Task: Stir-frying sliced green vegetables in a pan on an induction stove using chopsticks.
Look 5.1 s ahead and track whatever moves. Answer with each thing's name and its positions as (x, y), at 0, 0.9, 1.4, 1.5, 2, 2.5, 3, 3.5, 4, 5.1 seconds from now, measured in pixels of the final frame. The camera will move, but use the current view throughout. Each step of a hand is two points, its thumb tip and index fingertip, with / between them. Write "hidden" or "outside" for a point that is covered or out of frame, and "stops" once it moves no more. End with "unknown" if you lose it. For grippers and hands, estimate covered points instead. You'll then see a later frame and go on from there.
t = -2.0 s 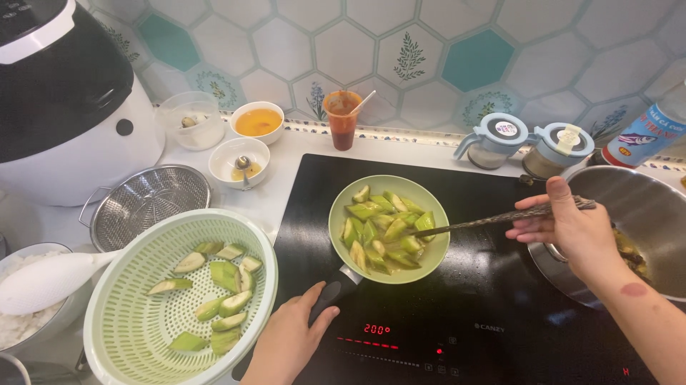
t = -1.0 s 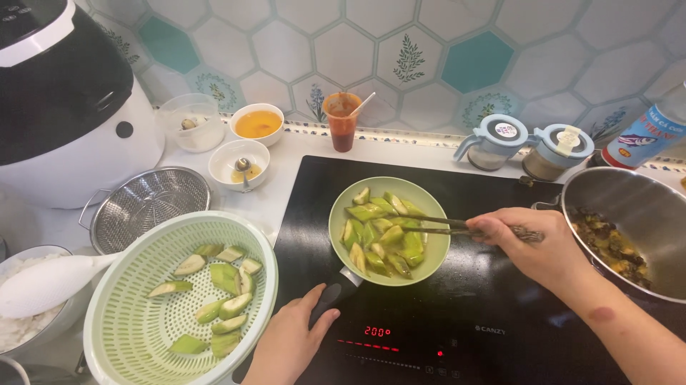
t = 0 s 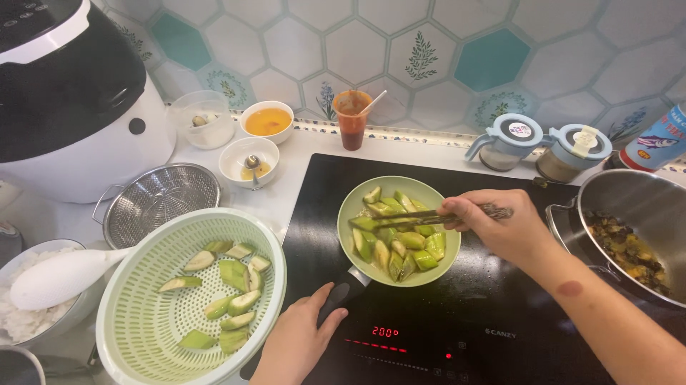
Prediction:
pair of dark chopsticks: (442, 217) (442, 208) (478, 198) (473, 211) (432, 226) (442, 217) (456, 215) (468, 230) (474, 211) (486, 211)
right hand: (452, 202)/(441, 207) (455, 198)/(446, 199) (478, 188)/(477, 188) (471, 197)/(473, 197) (441, 227)/(435, 218) (453, 211)/(445, 208) (468, 209)/(460, 209) (483, 223)/(471, 223) (482, 210)/(475, 208) (530, 185)/(506, 203)

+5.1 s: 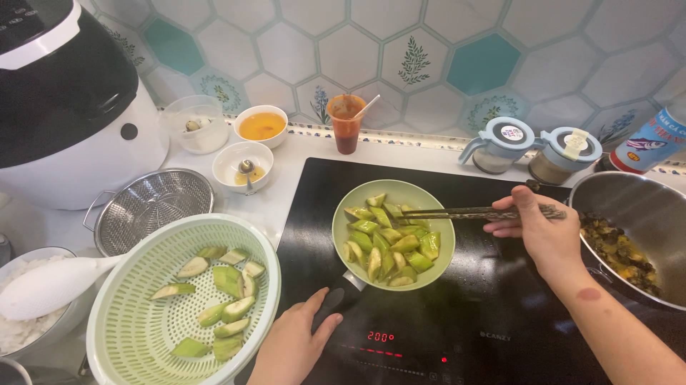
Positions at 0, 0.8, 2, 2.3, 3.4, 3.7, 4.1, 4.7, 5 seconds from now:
pair of dark chopsticks: (480, 213) (475, 211) (431, 212) (446, 202) (458, 223) (486, 222) (483, 233) (462, 262) (458, 245)
right hand: (522, 187)/(500, 206) (507, 191)/(490, 203) (444, 209)/(437, 209) (458, 196)/(449, 197) (475, 206)/(466, 211) (493, 192)/(486, 202) (497, 207)/(488, 219) (474, 255)/(471, 256) (473, 236)/(465, 238)

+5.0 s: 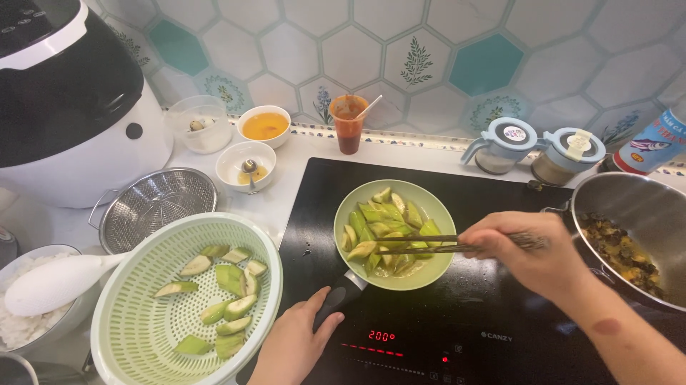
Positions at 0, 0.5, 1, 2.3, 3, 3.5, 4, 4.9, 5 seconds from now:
pair of dark chopsticks: (459, 244) (467, 236) (452, 240) (450, 206) (460, 220) (425, 271) (470, 207) (459, 218) (465, 210)
right hand: (474, 235)/(466, 237) (480, 229)/(473, 230) (459, 237)/(455, 238) (463, 199)/(455, 198) (470, 216)/(467, 213) (434, 272)/(433, 266) (472, 210)/(471, 204) (461, 223)/(461, 217) (467, 211)/(466, 206)

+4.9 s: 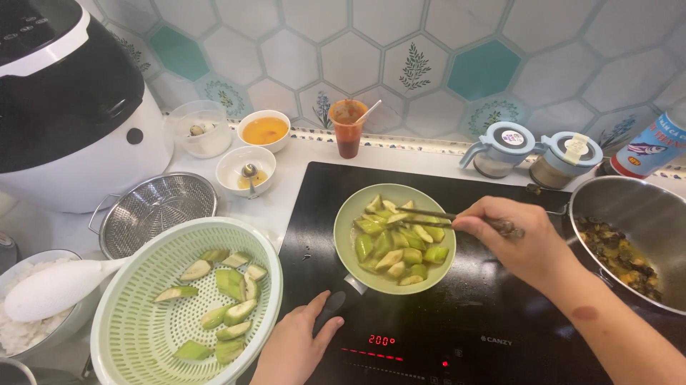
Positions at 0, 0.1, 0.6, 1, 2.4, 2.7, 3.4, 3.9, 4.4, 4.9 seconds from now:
pair of dark chopsticks: (459, 221) (465, 213) (447, 235) (459, 220) (472, 207) (477, 226) (469, 216) (461, 225) (450, 233) (438, 209)
right hand: (461, 227)/(461, 221) (467, 215)/(466, 209) (457, 223)/(450, 227) (474, 213)/(467, 214) (486, 201)/(482, 200) (488, 213)/(483, 217) (482, 209)/(478, 209) (468, 217)/(464, 219) (461, 231)/(457, 229) (447, 201)/(447, 204)

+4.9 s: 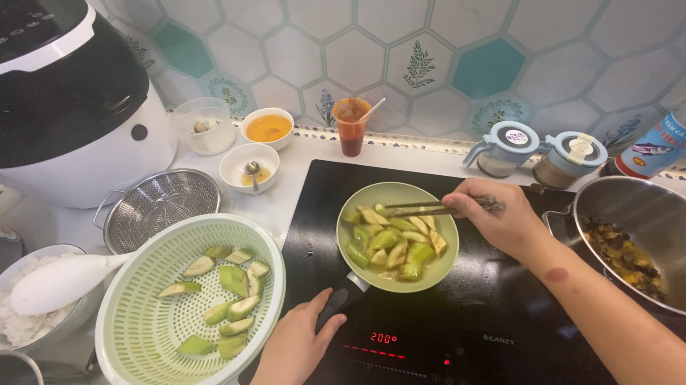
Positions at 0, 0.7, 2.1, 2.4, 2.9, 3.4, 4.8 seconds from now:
pair of dark chopsticks: (442, 207) (469, 206) (476, 226) (430, 263) (441, 214) (455, 221) (449, 226)
left hand: (340, 318)/(328, 286) (342, 319)/(328, 287) (341, 318)/(327, 286) (341, 319)/(327, 286) (357, 332)/(351, 316) (390, 365)/(373, 354) (399, 371)/(375, 329)
right hand: (451, 200)/(451, 203) (481, 186)/(471, 191) (490, 196)/(478, 199) (437, 268)/(436, 262) (451, 213)/(449, 211) (470, 209)/(463, 211) (467, 208)/(458, 214)

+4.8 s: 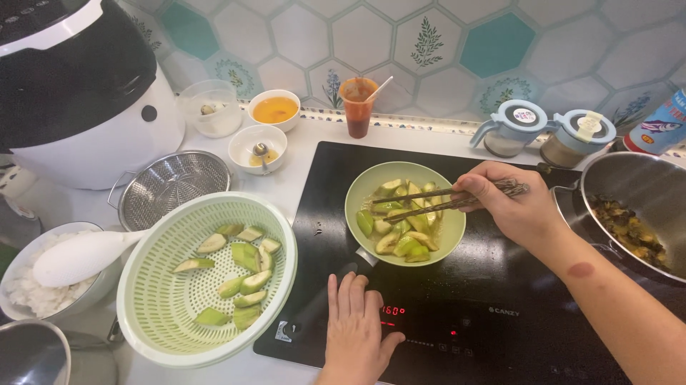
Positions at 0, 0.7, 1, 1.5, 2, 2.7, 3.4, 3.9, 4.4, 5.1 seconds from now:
pair of dark chopsticks: (450, 198) (427, 205) (424, 221) (448, 191) (430, 218) (460, 183) (464, 175) (492, 182) (466, 218) (481, 210)
left hand: (401, 339)/(378, 300) (344, 310)/(327, 268) (336, 300)/(328, 271) stops
right hand: (468, 179)/(458, 186) (437, 202)/(434, 199) (433, 217)/(430, 216) (451, 189)/(449, 186) (437, 217)/(436, 214) (469, 161)/(462, 170) (500, 143)/(479, 167) (500, 161)/(496, 174) (476, 206)/(474, 209) (487, 196)/(484, 203)

